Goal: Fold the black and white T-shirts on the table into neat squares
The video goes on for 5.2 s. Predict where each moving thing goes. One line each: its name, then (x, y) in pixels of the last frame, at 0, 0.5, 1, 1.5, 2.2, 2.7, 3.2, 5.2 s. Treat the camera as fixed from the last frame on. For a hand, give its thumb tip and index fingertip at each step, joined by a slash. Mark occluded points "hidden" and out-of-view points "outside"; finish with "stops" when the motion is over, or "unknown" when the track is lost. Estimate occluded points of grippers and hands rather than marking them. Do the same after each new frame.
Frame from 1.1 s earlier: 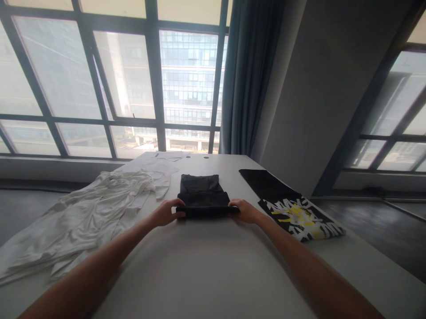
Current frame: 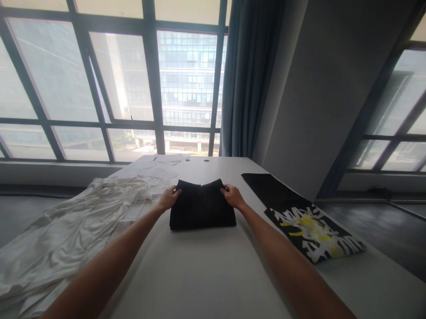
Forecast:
plain black T-shirt: (202, 207) (202, 209) (202, 209) (202, 209) (209, 207) (214, 210) (218, 208) (319, 227)
left hand: (181, 190)/(182, 189) (202, 204)/(200, 199) (193, 203)/(189, 196) (205, 217)/(201, 205) (188, 213)/(185, 206) (186, 214)/(187, 208) (186, 212)/(187, 207) (179, 207)/(178, 203)
right hand: (221, 189)/(219, 188) (200, 205)/(203, 196) (205, 201)/(214, 194) (207, 205)/(214, 198) (224, 200)/(235, 193) (228, 194)/(227, 197) (233, 194)/(234, 190) (230, 202)/(236, 197)

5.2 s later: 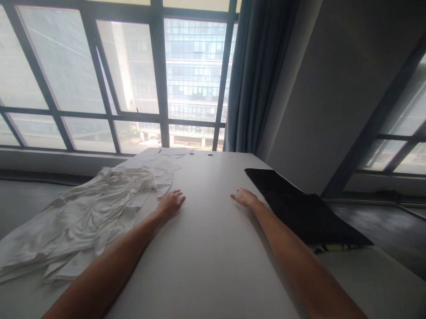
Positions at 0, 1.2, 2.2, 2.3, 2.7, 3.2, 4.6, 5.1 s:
white T-shirt: (100, 210) hidden (193, 215) (193, 216) (195, 216) (193, 212) (200, 186) (192, 199)
right hand: (232, 194)/(238, 190) (231, 193)/(232, 193) (229, 193)/(228, 192) (225, 196)/(225, 191) (242, 185)/(237, 188) (234, 194)/(233, 193) (247, 140)/(252, 143) (208, 196)/(215, 190)

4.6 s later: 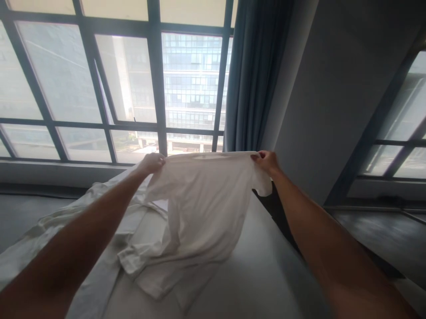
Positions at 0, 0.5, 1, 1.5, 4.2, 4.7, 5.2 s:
white T-shirt: (200, 213) (190, 222) (196, 218) (199, 221) (203, 237) stops
left hand: (168, 162)/(165, 161) (182, 213)/(183, 203) (179, 236)/(180, 214) (160, 252)/(167, 232) unknown
right hand: (249, 155)/(254, 157) (208, 215)/(216, 208) (227, 213)/(231, 212) (235, 253)/(236, 245) (233, 193)/(236, 191) (239, 192)/(241, 193) (232, 196)/(236, 191)

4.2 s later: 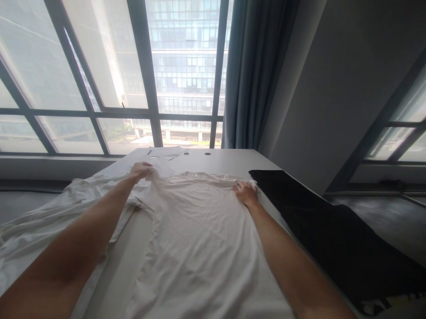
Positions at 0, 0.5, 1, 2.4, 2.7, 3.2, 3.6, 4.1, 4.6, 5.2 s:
white T-shirt: (201, 235) (200, 233) (200, 233) (209, 234) (197, 239) (197, 237) (194, 238) (195, 242) (195, 240) (196, 235)
right hand: (234, 185)/(237, 183) (240, 184)/(242, 184) (233, 189)/(237, 183) (237, 169)/(239, 165) (198, 185)/(196, 172) (200, 185)/(201, 180) (194, 176)/(197, 176) (193, 182)/(195, 181) (195, 178)/(197, 181) (208, 176)/(211, 173)

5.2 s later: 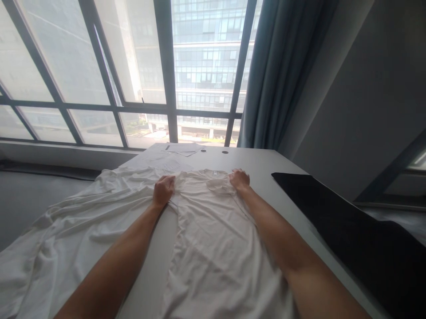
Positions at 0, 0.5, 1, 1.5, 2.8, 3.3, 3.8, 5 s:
white T-shirt: (217, 235) (223, 243) (233, 247) (222, 245) (225, 230) (226, 215) (236, 221) (236, 230)
left hand: (172, 181)/(176, 177) (202, 167)/(200, 165) unknown
right hand: (230, 175)/(232, 173) (244, 192)/(243, 192) (247, 198)/(246, 197) (228, 190)/(225, 183) (218, 190)/(223, 185) (237, 196)/(241, 191) unknown

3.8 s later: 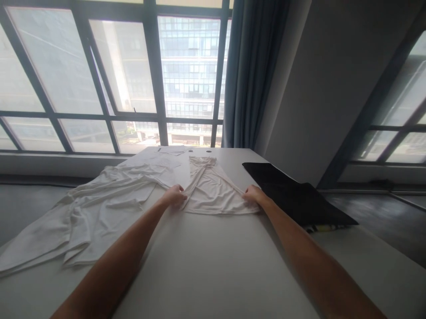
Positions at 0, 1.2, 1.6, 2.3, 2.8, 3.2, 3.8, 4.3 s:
left hand: (186, 197)/(183, 191) (199, 191)/(197, 195) (208, 200)/(207, 202) (201, 214)/(197, 207) (197, 208)/(196, 210) (199, 213)/(198, 207) (200, 217)/(202, 207) (196, 221)/(198, 210)

